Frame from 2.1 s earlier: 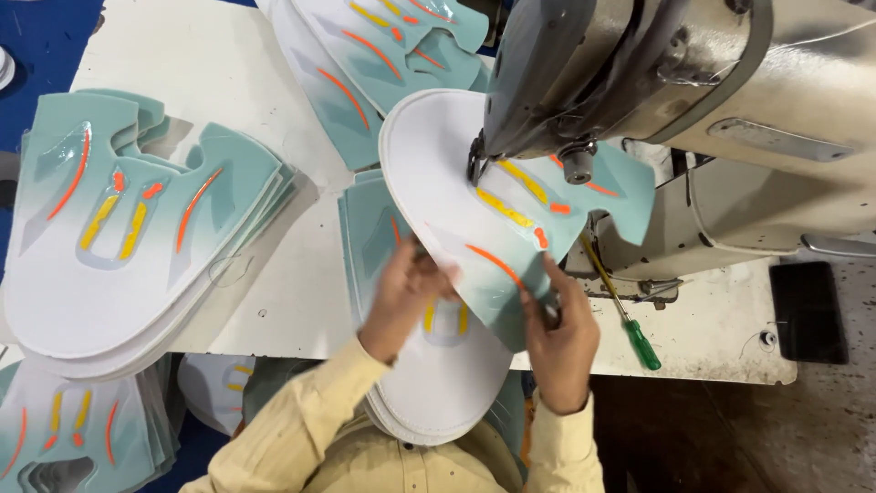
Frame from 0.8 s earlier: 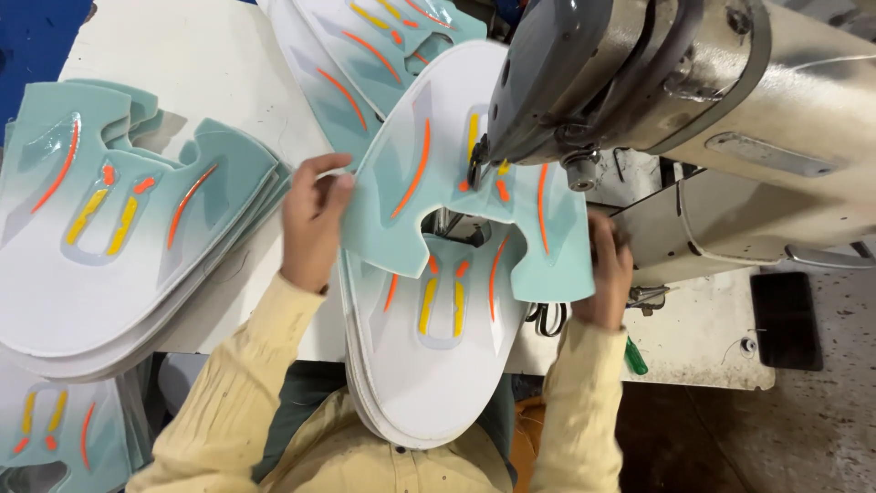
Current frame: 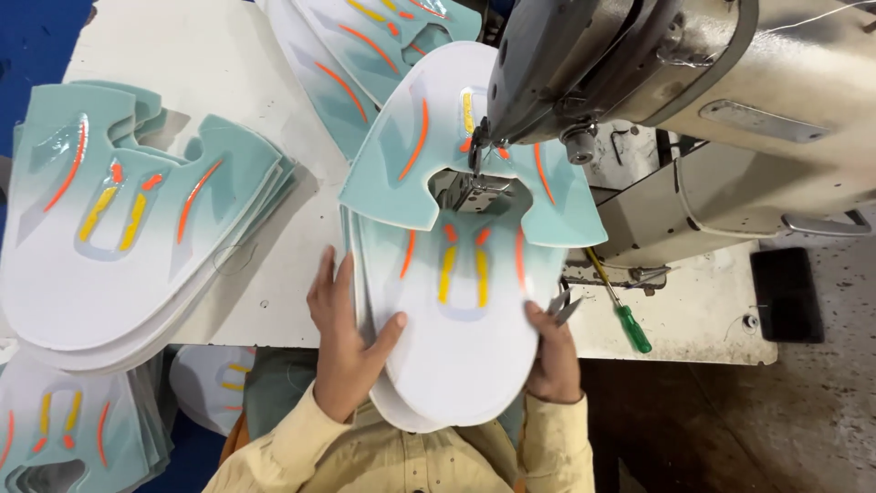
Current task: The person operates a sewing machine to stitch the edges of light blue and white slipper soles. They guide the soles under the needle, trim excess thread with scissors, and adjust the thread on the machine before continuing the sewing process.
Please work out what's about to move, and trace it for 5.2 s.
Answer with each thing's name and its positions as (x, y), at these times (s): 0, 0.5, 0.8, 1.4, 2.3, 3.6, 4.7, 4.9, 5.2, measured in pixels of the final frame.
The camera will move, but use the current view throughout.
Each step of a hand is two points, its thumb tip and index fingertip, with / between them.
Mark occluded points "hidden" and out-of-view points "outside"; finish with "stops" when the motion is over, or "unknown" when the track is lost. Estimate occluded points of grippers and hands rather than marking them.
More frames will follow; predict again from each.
teal and white shoe upper: (475, 120) (475, 120) (475, 120) (475, 120) (472, 47) outside stops
teal and white shoe upper: (465, 279) (478, 261) (480, 243) (490, 197) (484, 194) (495, 157) (513, 159) (513, 166) (504, 184)
thread snips with purple handle: (563, 307) (582, 293) (590, 275) (638, 204) hidden (598, 175) (584, 251) (566, 270) (509, 312)
left hand: (402, 317)/(348, 257) (417, 267)/(411, 224) (420, 241)/(414, 210) (354, 176)/(353, 152) (388, 55)/(389, 14) (445, 210)/(436, 178) (433, 198)/(435, 179) (423, 193)/(426, 177) (449, 289)/(439, 251)
right hand: (527, 307)/(517, 289) (546, 290)/(543, 263) (549, 268)/(550, 249) (667, 184)/(626, 185) (509, 111)/(502, 79) (560, 162)/(559, 164) (566, 239)/(575, 204) (537, 256)/(550, 221) (500, 316)/(501, 261)

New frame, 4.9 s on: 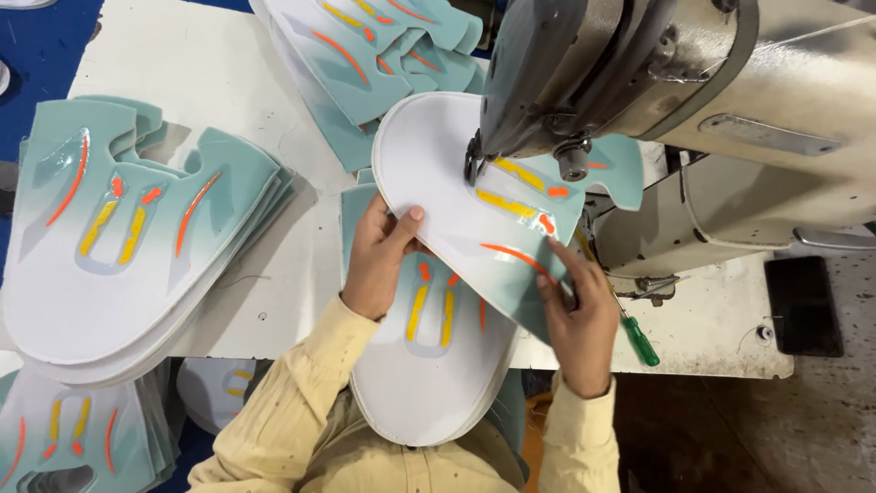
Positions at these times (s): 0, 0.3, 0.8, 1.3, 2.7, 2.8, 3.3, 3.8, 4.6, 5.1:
teal and white shoe upper: (511, 192) (501, 211) (488, 205) (476, 144) (460, 119) (460, 119) (460, 119) (458, 93) (344, 19) (344, 19)
teal and white shoe upper: (433, 316) (433, 316) (433, 316) (433, 316) (477, 272) (474, 263) (491, 222) (491, 216) (495, 221) (493, 189)
thread snips with purple handle: (568, 293) (509, 336) (608, 248) hidden (598, 282) (594, 274) (618, 239) (619, 232) (619, 220) (602, 204)
left hand: (421, 217)/(425, 199) (449, 312)/(439, 273) (376, 236)/(371, 206) (347, 192)/(340, 184) (411, 264)/(406, 228) (408, 255)/(406, 221) (396, 216)/(391, 185) (387, 101)/(391, 61) (400, 275)/(409, 232) (445, 267)/(439, 230)
right hand: (539, 278)/(550, 243) (501, 340)/(502, 284) (570, 239)/(569, 242) (599, 212)/(584, 202) (558, 274)/(560, 250) (556, 267)/(560, 243) (650, 209)/(610, 209) (536, 145)/(534, 123) (599, 209)/(604, 184) (560, 201)/(561, 188)

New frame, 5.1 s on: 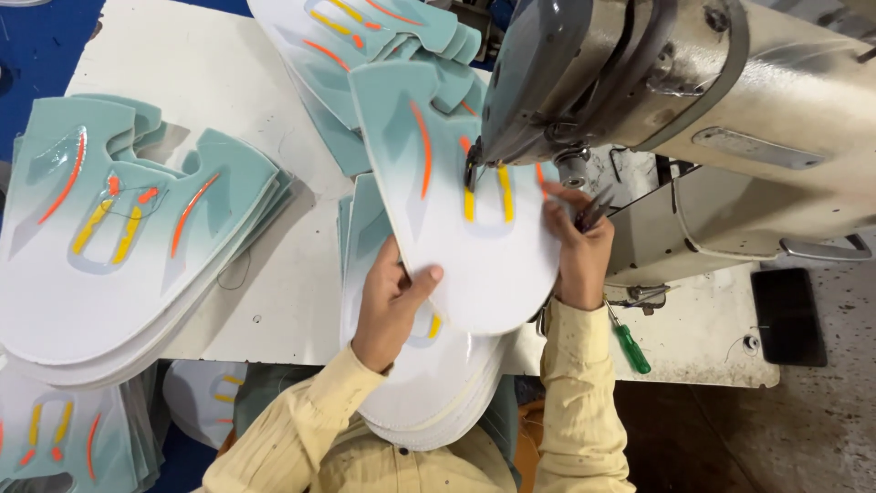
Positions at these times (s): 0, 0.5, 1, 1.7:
teal and white shoe upper: (487, 194) (493, 182) (512, 193) (505, 209)
thread snips with purple handle: (594, 211) (589, 219) (535, 318) (515, 323)
left hand: (440, 270)/(434, 233) (423, 216)/(425, 188) (450, 260)/(450, 245) (462, 313)/(457, 273)
right hand: (553, 207)/(554, 195) (550, 206)/(552, 193) (509, 301)/(521, 272) (500, 314)/(513, 276)

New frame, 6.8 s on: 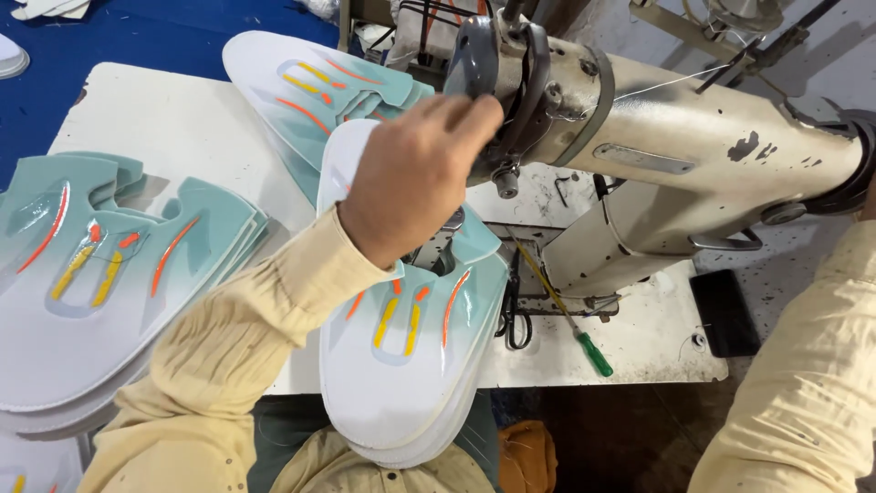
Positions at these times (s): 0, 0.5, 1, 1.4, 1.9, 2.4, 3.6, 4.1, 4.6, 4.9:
thread snips with purple handle: hidden hidden hidden (580, 185) (681, 170) (850, 296) hidden (529, 247) (511, 256) (523, 237)
white sewing thread: (643, 90) (485, 112) (483, 126) (486, 162) (593, 137) (673, 190) (522, 250) (501, 238) (496, 239) (495, 233)
left hand: (482, 130)/(482, 119) (423, 136)/(439, 124) (438, 146)/(442, 134) (428, 217)/(422, 218) (433, 224)/(430, 219) (580, 263)/(616, 225) (451, 350)/(474, 344) (407, 389)/(431, 390) stops

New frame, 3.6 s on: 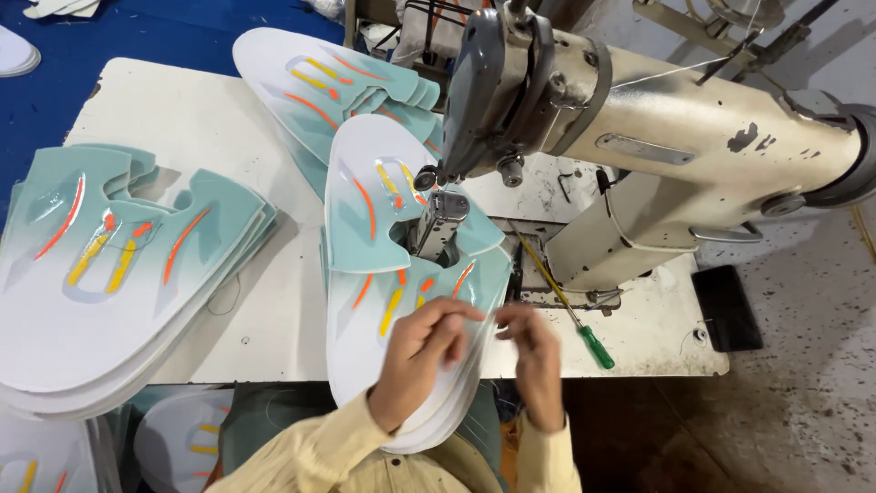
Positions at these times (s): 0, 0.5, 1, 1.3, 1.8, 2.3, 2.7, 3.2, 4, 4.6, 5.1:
thread snips with purple handle: hidden (535, 226) (518, 234) (529, 217) (538, 222) (582, 257) (610, 279) (550, 221) (532, 311) (548, 404) (519, 400)
white sewing thread: (527, 233) (508, 217) (504, 217) (503, 211) (506, 204) (558, 187) (559, 119) (554, 114) (648, 85) (504, 389) (507, 281)
left hand: (461, 323)/(482, 319) (419, 361)/(440, 363) (417, 366)/(439, 370) (418, 362)/(439, 366) (416, 358)/(438, 362) (456, 394)/(466, 372) (547, 199)/(544, 186) (531, 156)/(523, 157) (558, 131)/(541, 122) (461, 339)/(459, 338) (484, 180)/(512, 154)
right hand: (516, 319)/(505, 323) (508, 189)/(520, 180) (507, 185)/(505, 183) (487, 186)/(516, 180) (513, 184)/(529, 181) (556, 245)/(533, 246) (585, 260)/(597, 214) (530, 207)/(534, 174) (605, 254)/(632, 207) (534, 421)/(526, 423) (498, 398)/(482, 399)

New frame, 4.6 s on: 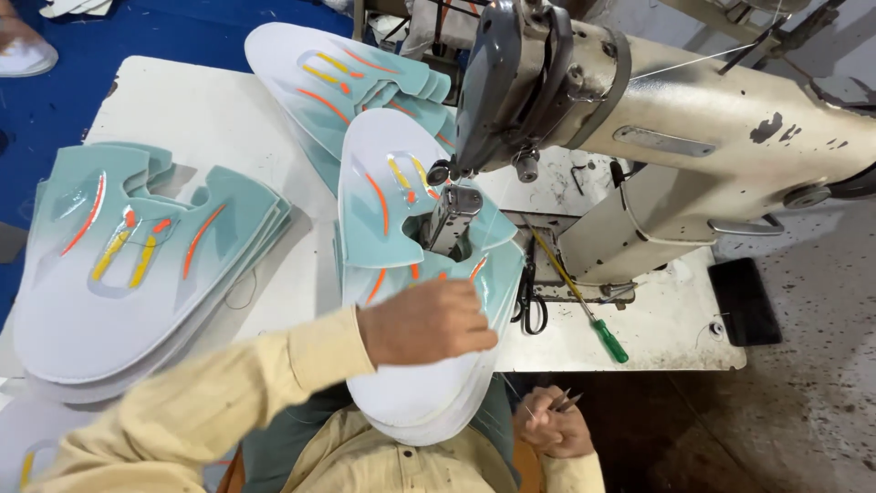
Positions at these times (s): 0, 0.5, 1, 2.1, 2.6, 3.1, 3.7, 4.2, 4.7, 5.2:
thread snips with purple handle: (560, 403) (530, 397) (525, 392) (532, 400) (536, 414) (583, 371) (513, 377) (461, 347) (486, 309) (487, 313)
white sewing thread: (515, 389) (517, 279) (521, 276) (504, 287) (501, 321) (503, 339) (487, 332) (463, 249) (471, 270) (466, 273)
left hand: (470, 341)/(468, 340) (492, 180)/(520, 153) (497, 170)/(499, 164) (486, 200)/(482, 198) (478, 273)/(475, 227) (452, 353)/(461, 328) (470, 314)/(474, 300) (456, 271)/(455, 267) (452, 265)/(446, 263) (456, 271)/(449, 270)
right hand: (545, 419)/(537, 422) (509, 395)/(493, 395) (503, 389)/(489, 393) (509, 402)/(500, 409) (513, 411)/(500, 415) (553, 358)/(543, 338) (490, 362)/(480, 365) (481, 314)/(457, 335) (503, 284)/(483, 308) (508, 290)/(480, 302)

